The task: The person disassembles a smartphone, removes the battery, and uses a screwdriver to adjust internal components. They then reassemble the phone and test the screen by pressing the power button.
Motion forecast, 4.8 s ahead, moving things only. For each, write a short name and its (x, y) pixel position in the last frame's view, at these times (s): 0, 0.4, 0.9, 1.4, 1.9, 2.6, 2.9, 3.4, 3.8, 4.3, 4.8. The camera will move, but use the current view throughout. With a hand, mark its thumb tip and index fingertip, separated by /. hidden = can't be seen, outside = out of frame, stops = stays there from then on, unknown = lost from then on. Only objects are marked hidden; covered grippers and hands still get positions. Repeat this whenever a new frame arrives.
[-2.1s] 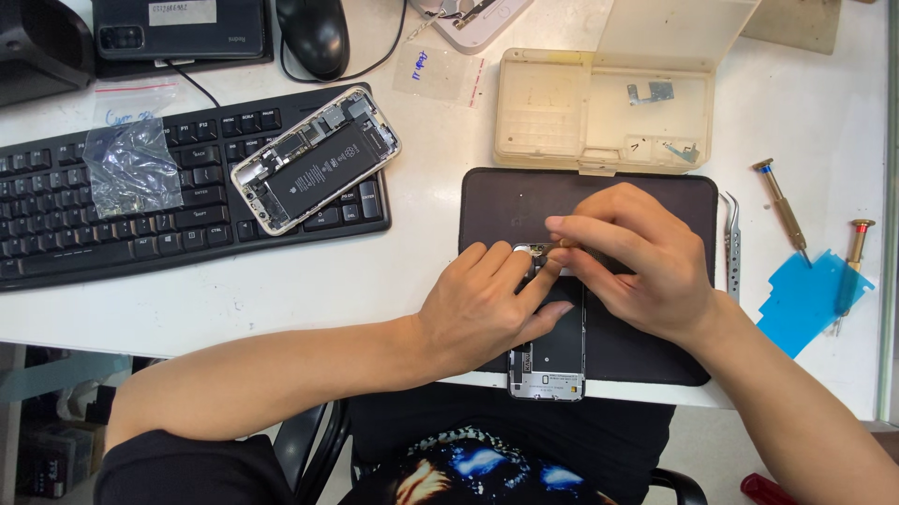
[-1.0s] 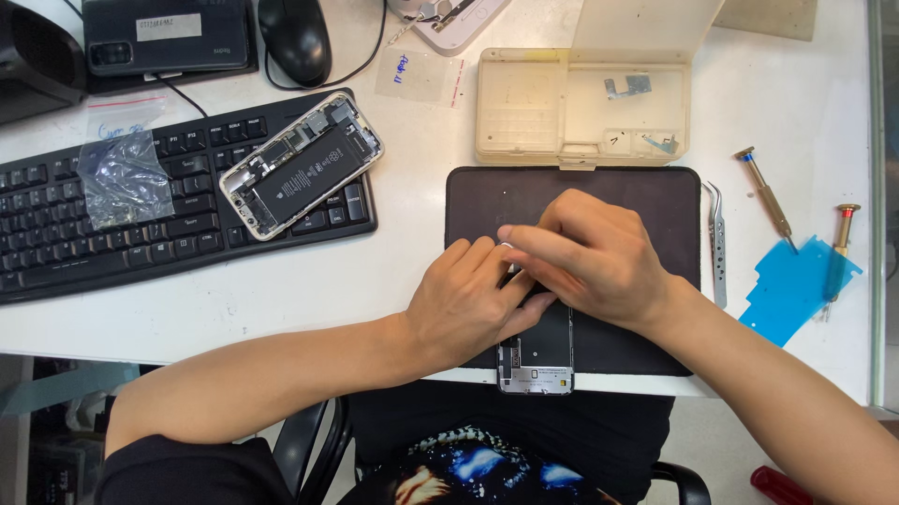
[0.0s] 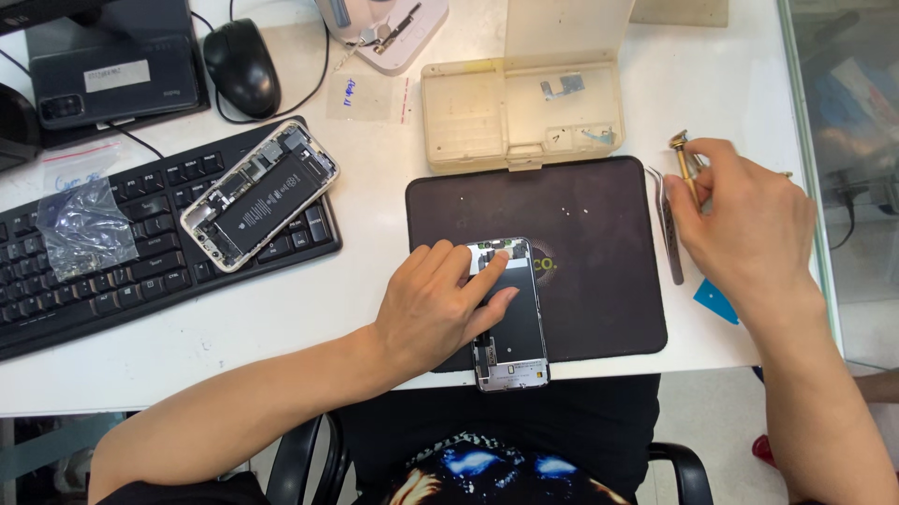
gold screwdriver with dark band: (687, 171) (670, 187) stops
gold screwdriver with red band: (772, 211) (777, 198) (853, 134) (516, 175) (504, 173) (532, 217) (528, 216) (528, 218) (527, 218) (527, 220) (534, 227)
right hand: (669, 177)/(689, 151) (782, 198)/(809, 197) (863, 143)/(848, 143) (504, 182)/(529, 124) (497, 182)/(515, 144) (513, 230)/(539, 163) (509, 228)/(535, 164) (510, 232)/(536, 167) (509, 230)/(535, 166) (509, 233)/(533, 167) (512, 233)/(555, 177)

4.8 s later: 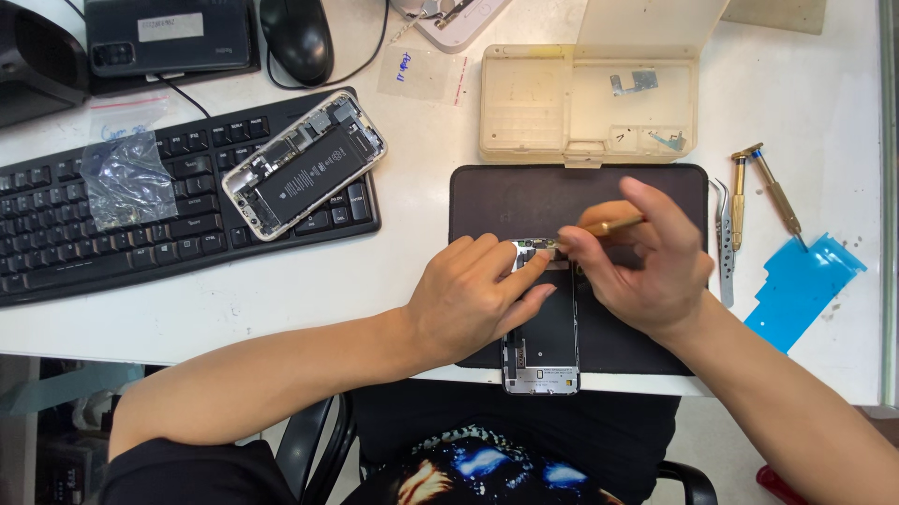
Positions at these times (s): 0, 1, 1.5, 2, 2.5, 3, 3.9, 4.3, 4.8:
phone screen assembly: (541, 317) (538, 317) (537, 317) (535, 316) (535, 315) (536, 316) (535, 316) (538, 314) (555, 338)
gold screwdriver with red band: (604, 229) (558, 225) (555, 227) (542, 228) (544, 227) (545, 227) (549, 226) (592, 231) (892, 249)
left hand: (546, 296)/(544, 257) (540, 289)/(537, 261) (541, 289)/(530, 263) (540, 289)/(526, 266) (537, 288)/(526, 267) (537, 285)/(533, 259) (535, 286)/(532, 260) (536, 285)/(539, 257) (405, 249)/(392, 180)
right hand: (567, 231)/(631, 176) (530, 230)/(560, 184) (527, 236)/(552, 190) (526, 238)/(524, 194) (532, 245)/(517, 209) (521, 242)/(515, 201) (542, 240)/(514, 217) (577, 231)/(597, 190) (884, 254)/outside

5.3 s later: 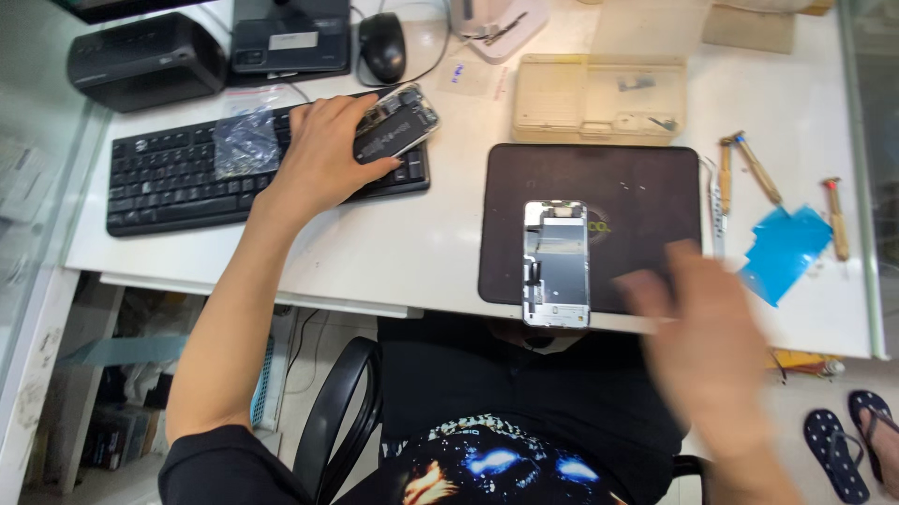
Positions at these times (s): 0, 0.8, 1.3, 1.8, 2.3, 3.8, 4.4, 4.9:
phone screen assembly: (556, 264) (700, 250) (592, 197) (575, 191) (589, 197) (595, 199) stops
white phone body with battery: (379, 130) (545, 246) (567, 253) stops
left hand: (395, 170)/(371, 99) (537, 286)/(559, 181) (559, 192)/(581, 160) (539, 202)/(544, 189) (537, 203)/(539, 189) (542, 207)/(538, 196) stops
right hand: (635, 285)/(681, 259) (712, 307)/(749, 205) (626, 229)/(598, 184) (601, 216)/(585, 197) (581, 236)/(573, 219) (587, 246)/(573, 222) (583, 251)/(569, 227) (587, 242)/(576, 224)

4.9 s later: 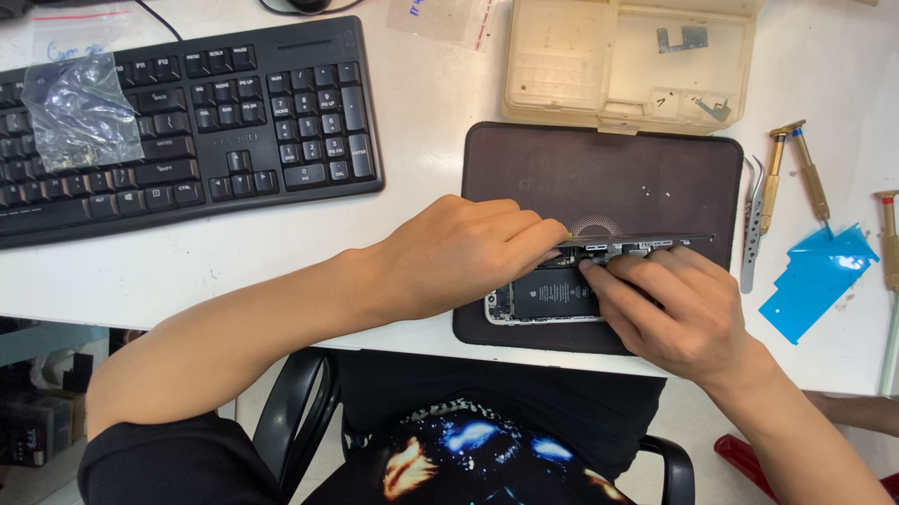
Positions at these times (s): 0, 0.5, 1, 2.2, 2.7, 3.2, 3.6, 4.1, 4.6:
left hand: (542, 261)/(547, 242) (530, 259)/(546, 242) (530, 263)/(546, 247) (527, 259)/(540, 248) (522, 262)/(535, 248) (523, 260)/(536, 249) (522, 263)/(532, 252) (523, 263)/(535, 252) (516, 273)/(551, 247)
right hand: (597, 286)/(587, 269) (593, 294)/(578, 270) (598, 284)/(582, 263) (591, 286)/(579, 262) (595, 286)/(578, 265) (594, 289)/(578, 262) (605, 294)/(582, 265) (596, 289)/(575, 263) (567, 278)/(568, 267)

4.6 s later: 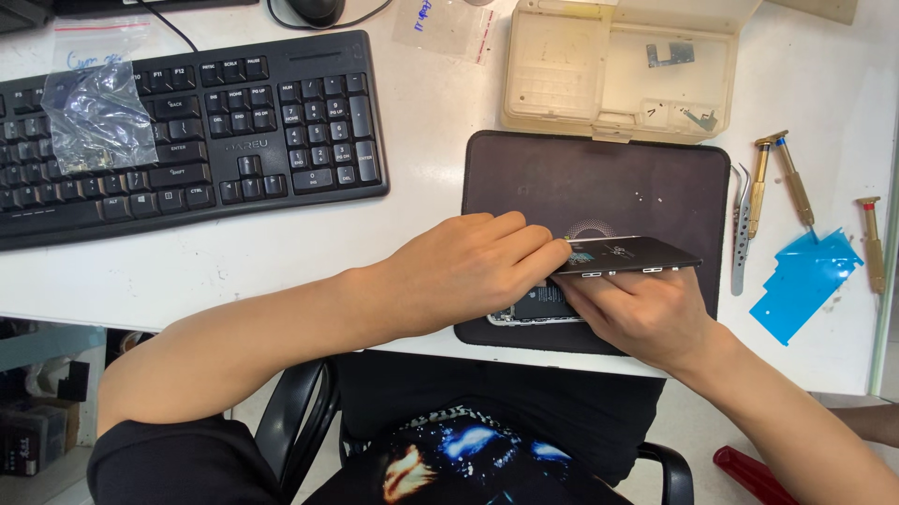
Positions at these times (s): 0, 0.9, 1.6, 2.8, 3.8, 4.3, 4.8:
left hand: (515, 275)/(550, 249) (507, 276)/(564, 234) (504, 275)/(561, 233) (514, 266)/(553, 237) (535, 272)/(550, 248) (520, 271)/(558, 237) (528, 265)/(549, 246)
right hand: (564, 280)/(565, 270) (557, 279)/(563, 269) (554, 281)/(559, 270) (561, 290)/(555, 274) (547, 292)/(550, 279) (689, 286)/(703, 261) (662, 271)/(702, 229)

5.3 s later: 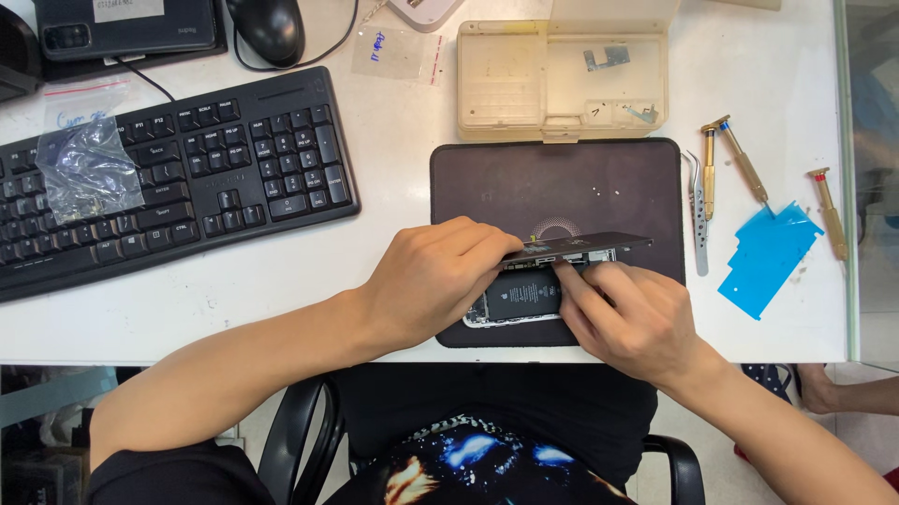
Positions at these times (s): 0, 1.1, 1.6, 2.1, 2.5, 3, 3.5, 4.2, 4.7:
phone screen assembly: (565, 248) (558, 260) (558, 260) (565, 284) (547, 288) (542, 287) (544, 280) stops
white phone body with battery: (539, 290) (539, 290) (539, 290) (555, 307) (541, 307) (539, 282) (540, 276) stops
left hand: (499, 266)/(510, 246) (525, 302)/(514, 252) (526, 302)/(518, 254) (526, 330)/(525, 259) (519, 331)/(517, 254) (513, 326)/(492, 220) stops
right hand: (569, 288)/(557, 266) (554, 299)/(565, 278) (564, 314)/(573, 280) (586, 331)/(574, 250) (572, 331)/(549, 248) (537, 327)/(493, 221) (536, 322)/(501, 224) (540, 320)/(507, 228) (543, 319)/(510, 226)

